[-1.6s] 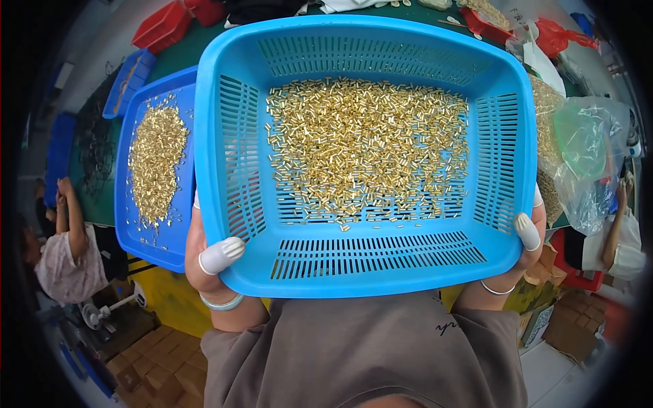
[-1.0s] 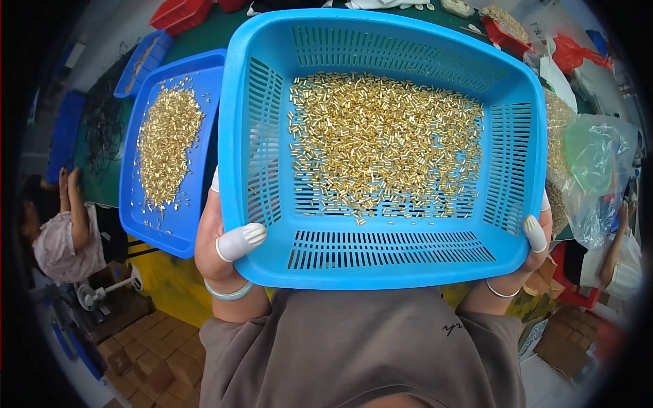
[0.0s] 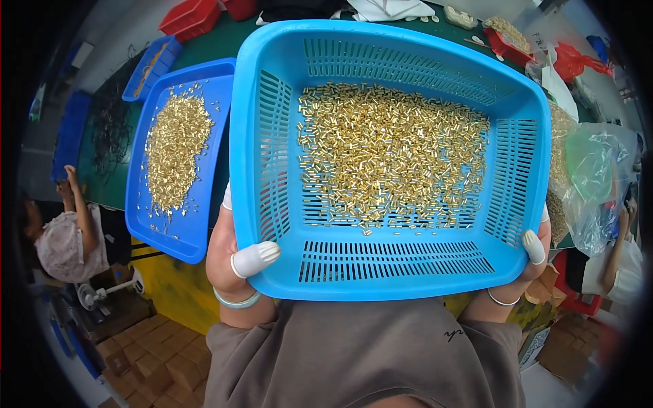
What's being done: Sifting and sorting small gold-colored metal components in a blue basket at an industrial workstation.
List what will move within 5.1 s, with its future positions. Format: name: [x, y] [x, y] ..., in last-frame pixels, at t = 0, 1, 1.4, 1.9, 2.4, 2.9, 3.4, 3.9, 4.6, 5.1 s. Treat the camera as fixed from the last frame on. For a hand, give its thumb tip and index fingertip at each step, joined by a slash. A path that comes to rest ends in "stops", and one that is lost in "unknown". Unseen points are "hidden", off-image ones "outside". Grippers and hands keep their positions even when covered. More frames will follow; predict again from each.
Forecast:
light blue slotted basket of gold metal parts: [393, 159] [397, 164] [396, 178] [407, 148] [382, 171] [388, 188] [378, 178] [362, 178] [358, 180] [355, 182]
left hand: [271, 254]/[254, 164] [262, 251]/[251, 165] [251, 235]/[246, 151] [265, 204]/[271, 125] [270, 208]/[273, 130] [297, 241]/[277, 167] [297, 232]/[275, 164] [295, 234]/[274, 168] unknown
right hand: [532, 233]/[525, 180] [528, 231]/[523, 178] [530, 215]/[518, 167] [531, 194]/[514, 150] [516, 211]/[505, 169] [535, 208]/[543, 179] [404, 227]/[370, 209] [391, 247]/[395, 243] [367, 259]/[385, 255] [423, 267]/[422, 259]

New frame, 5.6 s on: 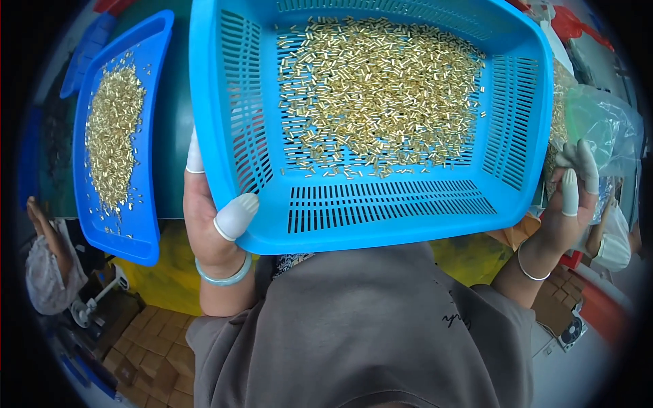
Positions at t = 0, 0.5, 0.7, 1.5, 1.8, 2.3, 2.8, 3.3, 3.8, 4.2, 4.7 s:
light blue slotted basket of gold metal parts: [380, 100] [401, 88] [408, 86] [418, 75] [413, 76] [399, 83] [389, 88] [378, 102] [393, 88] [398, 85] [405, 80]
left hand: [250, 200]/[215, 116] [244, 197]/[209, 116] [240, 193]/[206, 115] [241, 191]/[205, 116] [242, 198]/[206, 118] [243, 207]/[205, 129] [248, 207]/[211, 125] unknown
right hand: [563, 175]/[572, 145] [524, 154]/[521, 125] [525, 151]/[520, 124] [525, 150]/[520, 121] [525, 155]/[520, 125] [526, 164]/[520, 131] [527, 168]/[523, 137] [533, 168]/[522, 139] [534, 164]/[522, 135] [532, 160]/[521, 132] [531, 157]/[520, 128]

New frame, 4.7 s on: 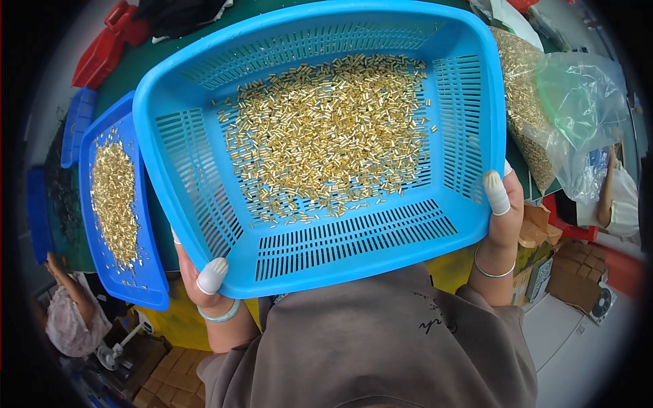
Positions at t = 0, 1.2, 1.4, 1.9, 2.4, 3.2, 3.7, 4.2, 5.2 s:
light blue slotted basket of gold metal parts: [329, 141] [332, 150] [318, 151] [313, 159] [316, 172] [306, 167] [304, 161] [302, 149] [320, 125]
left hand: [219, 266]/[185, 205] [203, 272]/[182, 187] [182, 287]/[162, 187] [182, 283]/[168, 189] [188, 274]/[174, 186] [207, 289]/[176, 205] [208, 286]/[176, 205] [206, 282]/[177, 205] [208, 264]/[178, 198]
right hand: [491, 175]/[479, 143] [493, 161]/[471, 130] [506, 151]/[479, 122] [514, 166]/[486, 131] [519, 163]/[491, 124] [507, 179]/[487, 135] [500, 179]/[487, 136] [496, 177]/[486, 135] [487, 162]/[482, 126]

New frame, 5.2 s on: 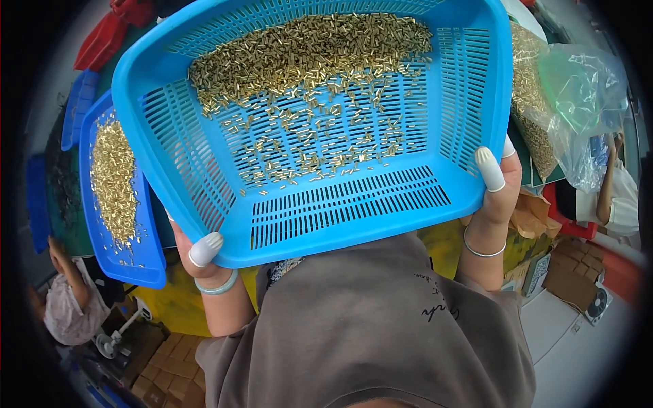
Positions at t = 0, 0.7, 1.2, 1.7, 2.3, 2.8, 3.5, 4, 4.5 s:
light blue slotted basket of gold metal parts: [319, 108] [320, 101] [314, 100] [312, 97] [320, 109] [323, 114] [322, 117] [308, 124] [295, 129]
left hand: [218, 239]/[181, 179] [221, 243]/[180, 181] [217, 247]/[184, 183] [217, 241]/[187, 183] [215, 241]/[185, 191] [210, 243]/[190, 188] [209, 245]/[192, 189] [219, 248]/[188, 192] [219, 256]/[185, 188]
right hand: [478, 152]/[480, 114] [481, 155]/[481, 118] [484, 157]/[480, 124] [481, 154]/[480, 122] [483, 156]/[482, 119] [484, 160]/[482, 120] [485, 159]/[481, 120] [486, 165]/[480, 127] [491, 171]/[483, 135]

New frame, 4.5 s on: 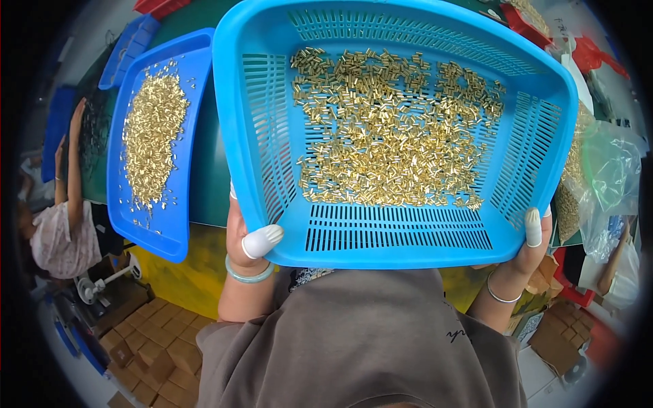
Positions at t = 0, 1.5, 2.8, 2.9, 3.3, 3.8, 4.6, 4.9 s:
light blue slotted basket of gold metal parts: [394, 131] [396, 136] [404, 114] [403, 115] [396, 139] [418, 169] [394, 157] [399, 158]
left hand: [277, 232]/[253, 153] [275, 226]/[254, 158] [271, 222]/[257, 157] [271, 225]/[251, 159] [274, 243]/[255, 147] [336, 244]/[323, 163] [282, 212]/[266, 136] [283, 211]/[270, 136]
right hand: [534, 212]/[531, 181] [534, 208]/[531, 177] [531, 207]/[528, 177] [532, 207]/[528, 177] [544, 211]/[535, 179] [539, 203]/[532, 178] [518, 175]/[511, 140] [517, 176]/[508, 140]

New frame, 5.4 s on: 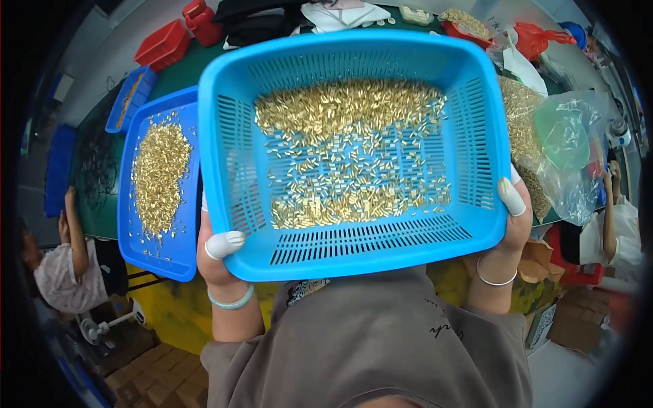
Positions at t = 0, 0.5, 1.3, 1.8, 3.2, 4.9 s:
light blue slotted basket of gold metal parts: [355, 155] [354, 158] [355, 142] [348, 141] [315, 155] [269, 169]
left hand: [236, 227]/[234, 156] [226, 243]/[221, 174] [227, 244]/[219, 181] [226, 241]/[227, 183] [233, 244]/[225, 177] [237, 247]/[232, 183]
right hand: [499, 172]/[480, 144] [506, 187]/[489, 153] [495, 186]/[488, 152] [499, 193]/[490, 161] [503, 160]/[504, 144] [282, 285]/[314, 255]

